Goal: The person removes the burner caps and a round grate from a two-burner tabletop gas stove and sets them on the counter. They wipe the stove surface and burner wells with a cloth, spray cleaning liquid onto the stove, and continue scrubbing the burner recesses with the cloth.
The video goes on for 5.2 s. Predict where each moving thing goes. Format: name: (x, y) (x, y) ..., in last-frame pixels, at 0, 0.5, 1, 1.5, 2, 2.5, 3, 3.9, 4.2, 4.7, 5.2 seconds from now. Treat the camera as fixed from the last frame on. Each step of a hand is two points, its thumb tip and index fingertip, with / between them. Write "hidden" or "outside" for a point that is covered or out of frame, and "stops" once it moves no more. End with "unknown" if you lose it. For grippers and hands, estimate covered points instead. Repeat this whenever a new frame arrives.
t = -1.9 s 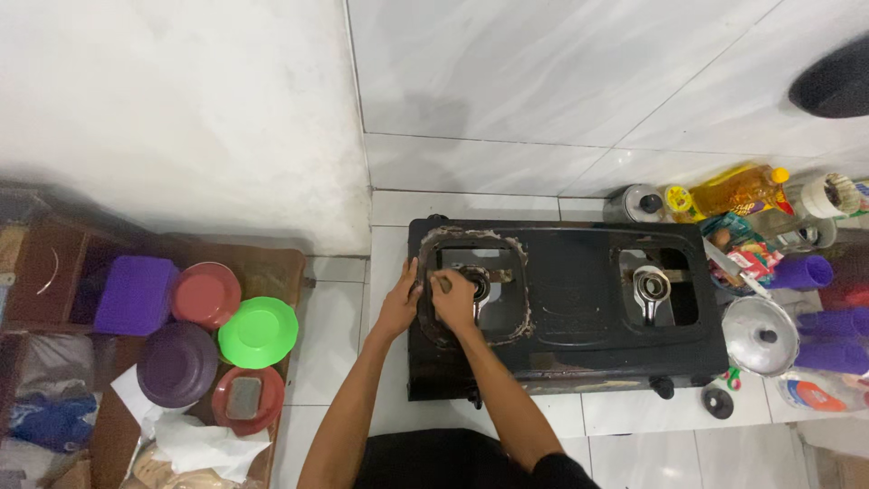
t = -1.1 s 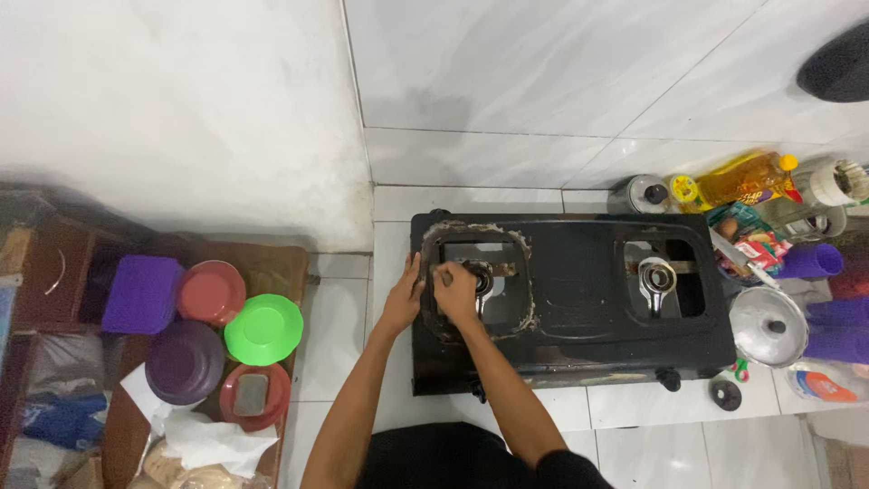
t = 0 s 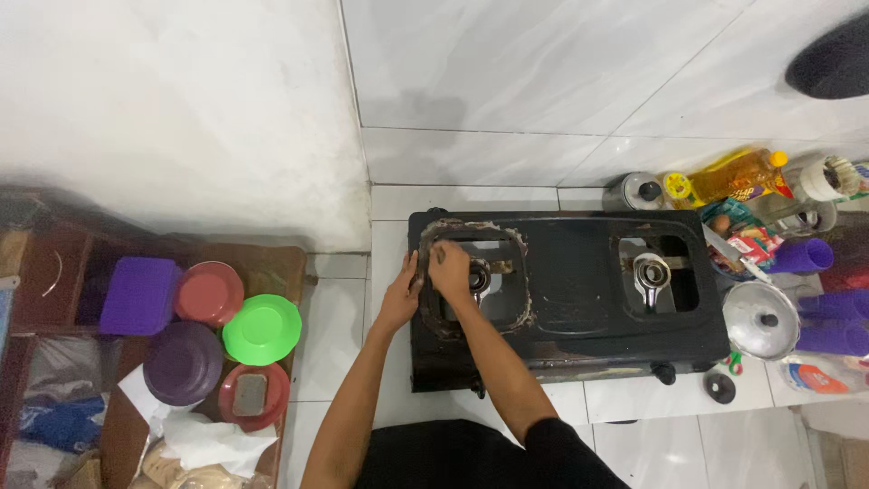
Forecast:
small brownish scrubbing cloth: (439, 254) (439, 254) (441, 258) (443, 255) (446, 257) (445, 271) (442, 260) (447, 252) (448, 282) stops
right hand: (432, 249)/(435, 249) (433, 250)/(436, 249) (435, 253)/(438, 251) (436, 251)/(439, 244) (439, 253)/(439, 244) (438, 267)/(439, 261) (437, 255)/(436, 247) (441, 249)/(441, 241) (438, 279)/(437, 271) stops

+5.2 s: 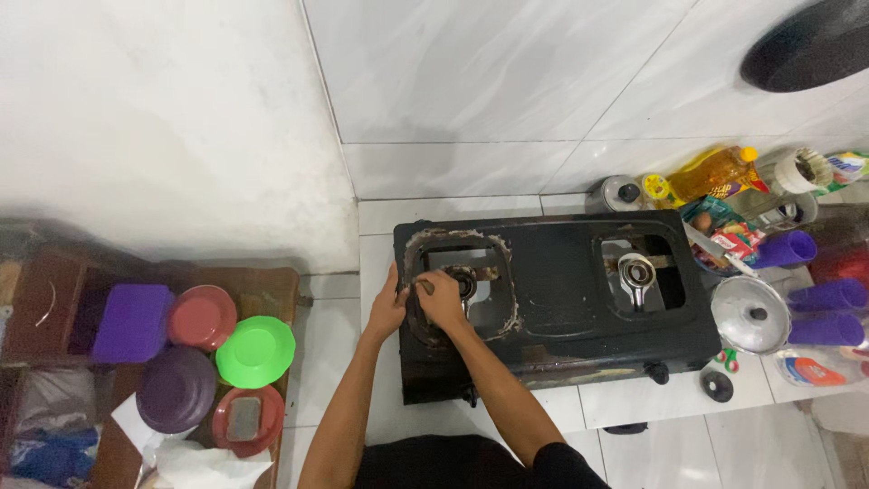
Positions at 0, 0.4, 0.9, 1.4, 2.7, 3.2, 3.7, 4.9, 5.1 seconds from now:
left hand: (407, 289)/(393, 261) (408, 291)/(393, 262) (406, 291)/(397, 259) (408, 288)/(398, 257) (409, 289)/(399, 259) (410, 288)/(398, 256) (409, 289)/(399, 260) (410, 305)/(401, 274) (411, 306)/(402, 274)
right hand: (418, 286)/(418, 279) (422, 280)/(420, 273) (419, 283)/(418, 275) (421, 284)/(421, 278) (422, 268)/(422, 263) (421, 273)/(422, 268) (423, 276)/(425, 270) (423, 287)/(419, 280) (431, 303)/(420, 282)

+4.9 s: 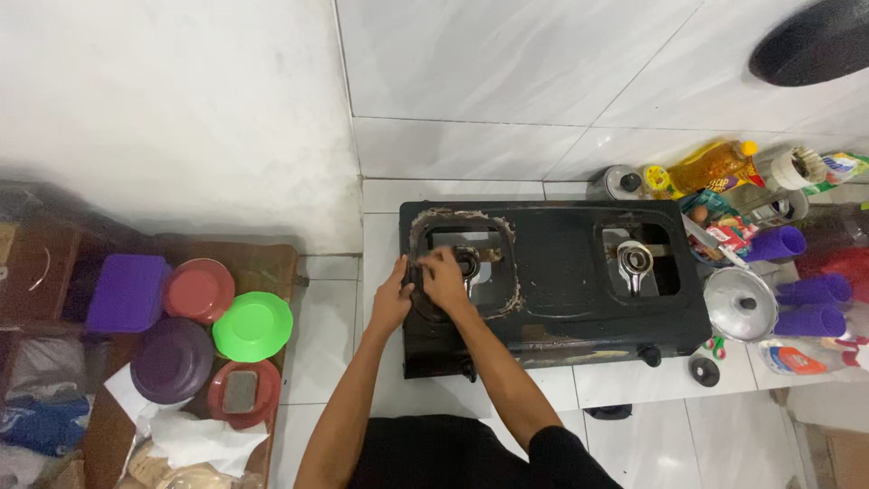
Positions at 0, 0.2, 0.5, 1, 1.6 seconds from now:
small brownish scrubbing cloth: (428, 268) (432, 273) (443, 276) (447, 268) (426, 278)
right hand: (425, 267)/(421, 260) (433, 283)/(422, 262) (431, 282)/(439, 266) (437, 268)/(445, 261) (421, 280)/(418, 267)

